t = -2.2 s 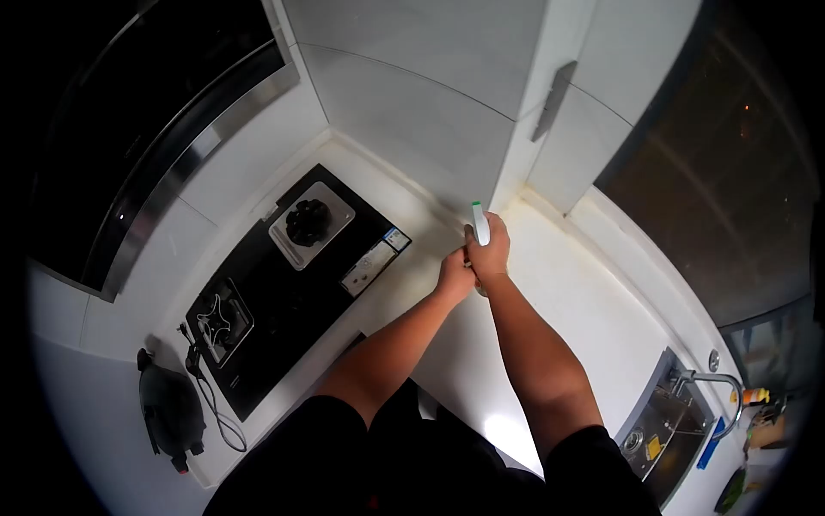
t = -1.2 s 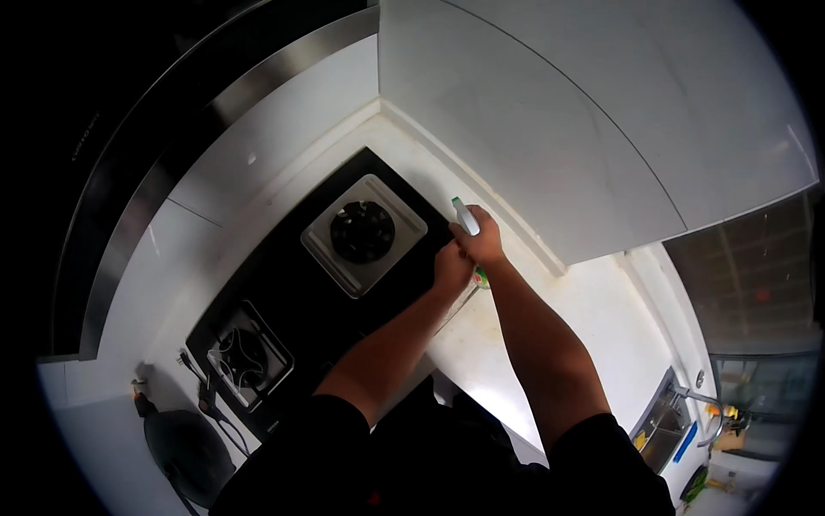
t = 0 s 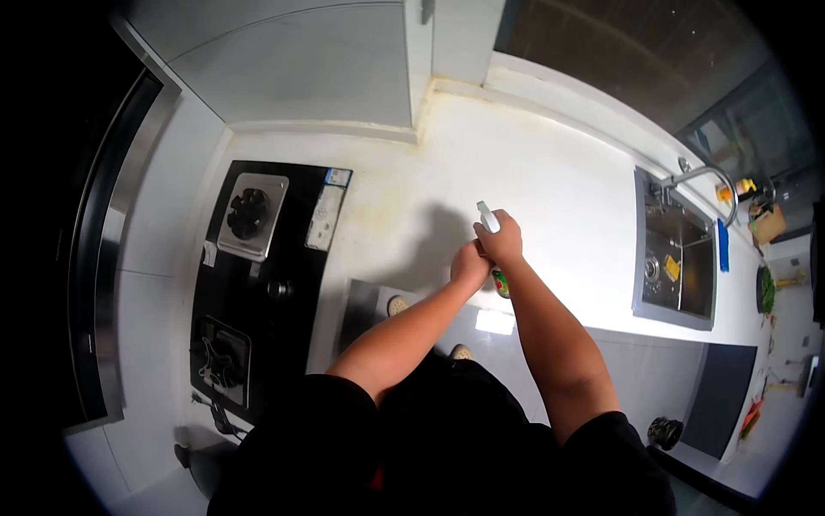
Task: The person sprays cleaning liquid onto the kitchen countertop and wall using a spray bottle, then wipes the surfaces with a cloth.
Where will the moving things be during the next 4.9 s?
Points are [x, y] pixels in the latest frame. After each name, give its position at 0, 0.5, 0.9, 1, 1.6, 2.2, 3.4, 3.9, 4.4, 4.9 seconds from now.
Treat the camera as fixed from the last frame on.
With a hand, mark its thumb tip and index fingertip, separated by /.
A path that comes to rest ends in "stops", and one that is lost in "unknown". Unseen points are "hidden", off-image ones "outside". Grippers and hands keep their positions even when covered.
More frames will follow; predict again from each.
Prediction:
white and green spray bottle: [496, 258] [450, 314] [388, 338] [382, 341] [454, 343] [573, 368] [710, 327] [724, 359] [731, 374] [732, 379]
left hand: [495, 252]/[489, 249] [450, 312]/[443, 302] [384, 331]/[379, 325] [376, 335]/[372, 329] [454, 339]/[451, 332] [578, 365]/[575, 355] [677, 370]/[673, 319] [680, 404]/[682, 360] [687, 419]/[688, 371] [688, 425]/[689, 374]
right hand: [476, 226]/[488, 220] [425, 297]/[435, 285] [358, 319]/[369, 307] [351, 324]/[360, 312] [437, 313]/[451, 310] [585, 338]/[587, 339] [743, 303]/[736, 286] [758, 339]/[753, 317] [766, 362]/[761, 332] [769, 368]/[763, 336]

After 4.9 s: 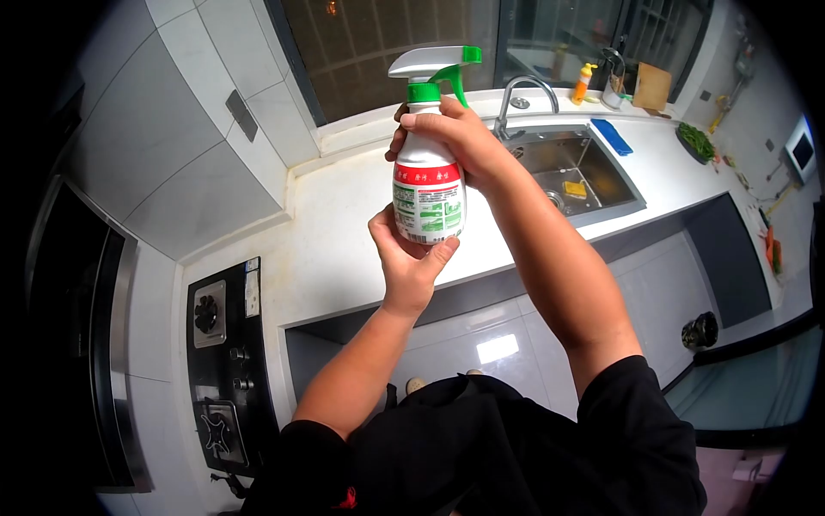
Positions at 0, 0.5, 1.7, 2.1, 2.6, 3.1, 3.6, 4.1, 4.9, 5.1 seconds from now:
white and green spray bottle: [428, 165] [423, 165] [424, 163] [426, 163] [426, 162] [421, 157] [409, 157] [404, 161] [407, 178] [401, 221]
right hand: [405, 118]/[400, 117] [395, 118]/[396, 120] [399, 118]/[398, 116] [401, 117]/[400, 117] [400, 116]/[400, 116] [401, 115]/[404, 118] [391, 107]/[394, 119] [383, 110]/[387, 123] [380, 137]/[380, 140] [374, 192]/[369, 191]

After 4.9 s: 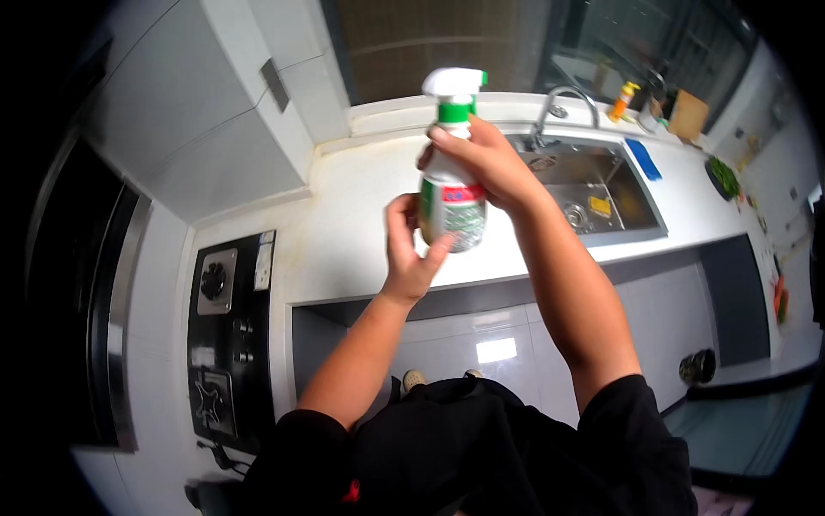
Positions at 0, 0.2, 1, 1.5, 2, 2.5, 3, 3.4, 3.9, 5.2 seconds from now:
white and green spray bottle: [452, 178] [438, 221] [330, 304] [371, 264] [434, 229] [448, 206] [378, 201] [399, 201] [372, 199] [378, 181]
left hand: [450, 239]/[415, 192] [445, 263]/[427, 213] [353, 321]/[328, 311] [386, 290]/[364, 273] [448, 254]/[425, 236] [463, 223]/[439, 212] [400, 210]/[381, 210] [418, 214]/[402, 212] [395, 208]/[376, 205] [389, 195]/[380, 188]
right hand: [434, 132]/[430, 135] [416, 188]/[409, 185] [309, 285]/[320, 281] [355, 240]/[367, 240] [423, 201]/[432, 203] [434, 181]/[443, 186] [358, 184]/[367, 184] [375, 188]/[383, 186] [348, 189]/[353, 186] [364, 162]/[373, 161]

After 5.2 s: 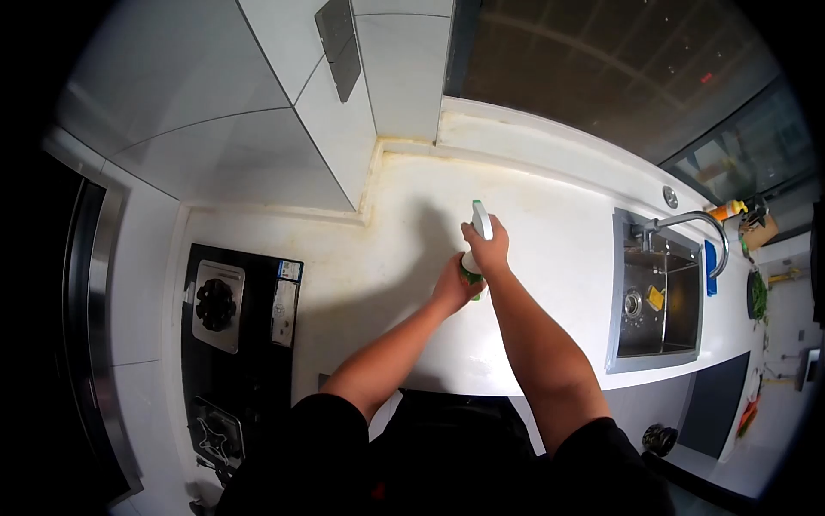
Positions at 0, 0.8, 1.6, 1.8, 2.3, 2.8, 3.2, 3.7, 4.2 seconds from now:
white and green spray bottle: [474, 258] [496, 268] [481, 261] [461, 258] [435, 257] [412, 277] [372, 292] [291, 285] [246, 289]
left hand: [485, 283]/[469, 257] [505, 294]/[490, 266] [495, 288]/[480, 267] [476, 283]/[462, 261] [452, 283]/[437, 259] [436, 295]/[416, 276] [401, 310]/[371, 289] [314, 301]/[293, 278] [250, 291]/[242, 280]
right hand: [465, 226]/[475, 223] [491, 237]/[501, 236] [469, 242]/[481, 232] [448, 238]/[461, 230] [415, 240]/[430, 227] [387, 267]/[395, 248] [342, 281]/[353, 266] [254, 268]/[268, 251] [215, 275]/[225, 257]

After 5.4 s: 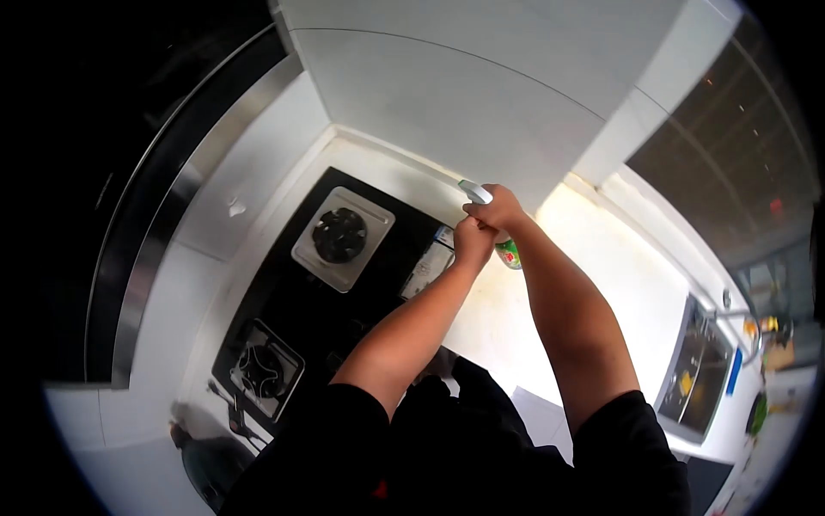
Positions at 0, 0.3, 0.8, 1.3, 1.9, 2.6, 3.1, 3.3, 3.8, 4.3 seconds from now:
white and green spray bottle: [498, 235] [537, 280] [613, 385] [658, 454] [696, 453] [729, 431] stops
blue cloth: [734, 372] [734, 372] [734, 372] [734, 372] [734, 372] [734, 372] [734, 372] [734, 372] [727, 391] [686, 378]
left hand: [499, 219]/[492, 216] [546, 267]/[537, 262] [625, 382]/[620, 373] [662, 457]/[662, 450] [700, 455]/[700, 451] [728, 434]/[733, 429] [732, 405]/[738, 398] [727, 392]/[729, 389] [723, 405]/[725, 404] [698, 375]/[695, 372]
right hand: [465, 207]/[474, 198] [515, 250]/[525, 245] [623, 358]/[628, 358] [677, 449]/[674, 447] [707, 448]/[705, 449] [737, 427]/[736, 428] [726, 430]/[725, 434] [724, 422]/[725, 422] [731, 388]/[727, 383] [705, 382]/[700, 371]

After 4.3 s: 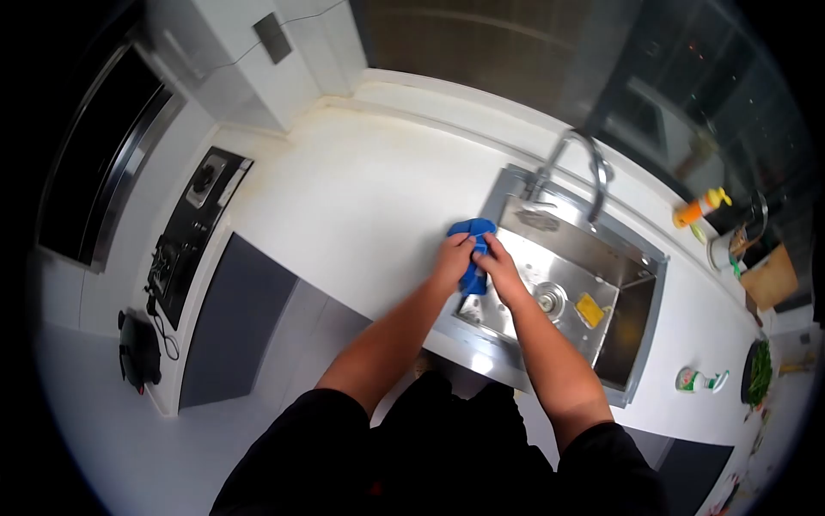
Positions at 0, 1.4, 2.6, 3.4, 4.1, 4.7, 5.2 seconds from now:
blue cloth: [473, 253] [243, 251] [208, 243] [228, 223] [232, 218] [277, 198] [239, 204]
left hand: [476, 238]/[479, 240] [222, 259]/[219, 247] [215, 247]/[211, 233] [228, 242]/[223, 226] [235, 221]/[232, 202] [265, 212]/[266, 190] [233, 229]/[225, 213]
right hand: [482, 245]/[482, 234] [242, 218]/[242, 212] [219, 225]/[219, 221] [217, 235]/[218, 223] [234, 215]/[238, 204] [275, 190]/[289, 182] [226, 217]/[233, 202]

